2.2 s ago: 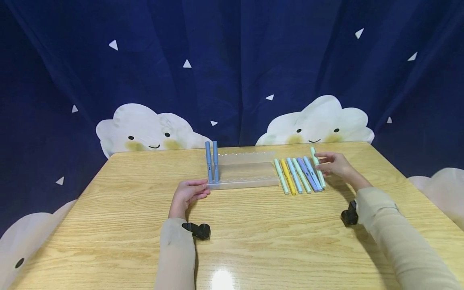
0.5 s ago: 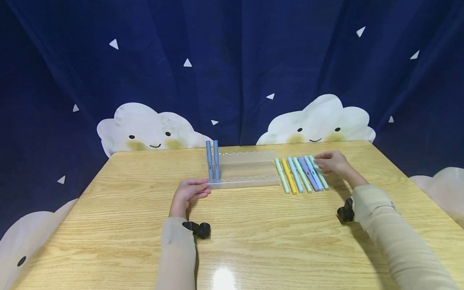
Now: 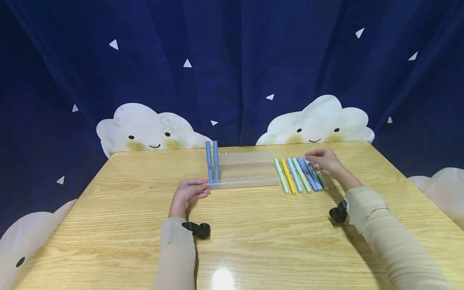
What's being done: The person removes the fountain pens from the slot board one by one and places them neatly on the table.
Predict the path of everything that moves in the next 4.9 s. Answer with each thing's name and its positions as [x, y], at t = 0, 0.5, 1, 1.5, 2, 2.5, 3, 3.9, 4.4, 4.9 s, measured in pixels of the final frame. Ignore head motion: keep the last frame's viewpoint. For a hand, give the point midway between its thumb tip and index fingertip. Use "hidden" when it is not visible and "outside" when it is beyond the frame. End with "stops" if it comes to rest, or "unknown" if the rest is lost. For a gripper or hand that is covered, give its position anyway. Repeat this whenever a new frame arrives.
blue fountain pen: [216, 161] [216, 161] [216, 161] [216, 161] [216, 161] [216, 161] [216, 161] [217, 161] [216, 158] [226, 155]
right hand: [307, 156] [293, 157] [279, 157] [262, 160] [245, 162] [230, 164] [217, 164] [216, 163] [216, 160] [226, 156]

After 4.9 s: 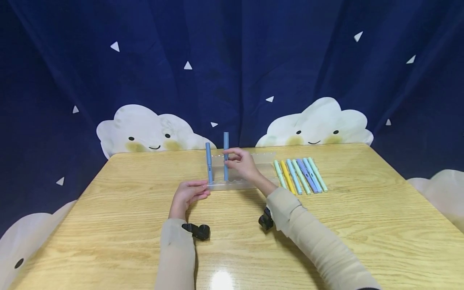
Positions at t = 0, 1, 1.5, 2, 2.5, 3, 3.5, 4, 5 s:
blue fountain pen: [226, 156] [252, 159] [267, 159] [284, 162] [301, 160] [315, 159] [322, 163] [323, 170] [323, 173]
right hand: [226, 157] [252, 158] [266, 158] [283, 160] [299, 157] [314, 154] [321, 157] [322, 165] [322, 167]

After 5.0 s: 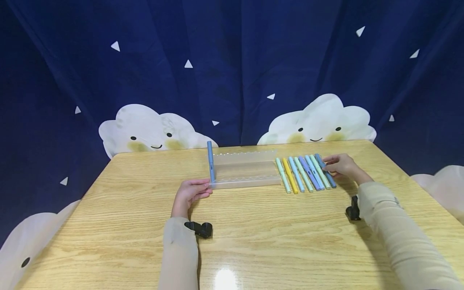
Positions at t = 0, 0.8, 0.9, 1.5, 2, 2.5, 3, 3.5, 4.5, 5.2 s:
right hand: [324, 165] [316, 152] [313, 152] [294, 152] [276, 155] [260, 157] [244, 160] [228, 163] [210, 164] [211, 163]

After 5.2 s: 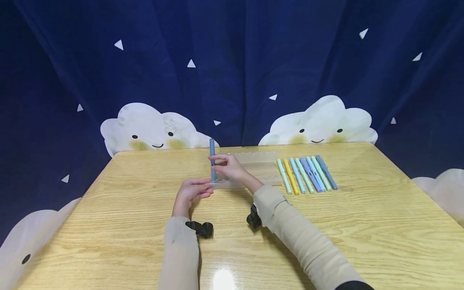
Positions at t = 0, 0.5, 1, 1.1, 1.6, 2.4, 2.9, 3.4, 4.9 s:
blue fountain pen: [212, 160] [215, 157] [223, 157] [226, 158] [241, 162] [262, 161] [279, 161] [297, 161] [333, 169]
right hand: [212, 163] [215, 158] [223, 158] [226, 158] [241, 160] [262, 159] [278, 158] [296, 158] [333, 165]

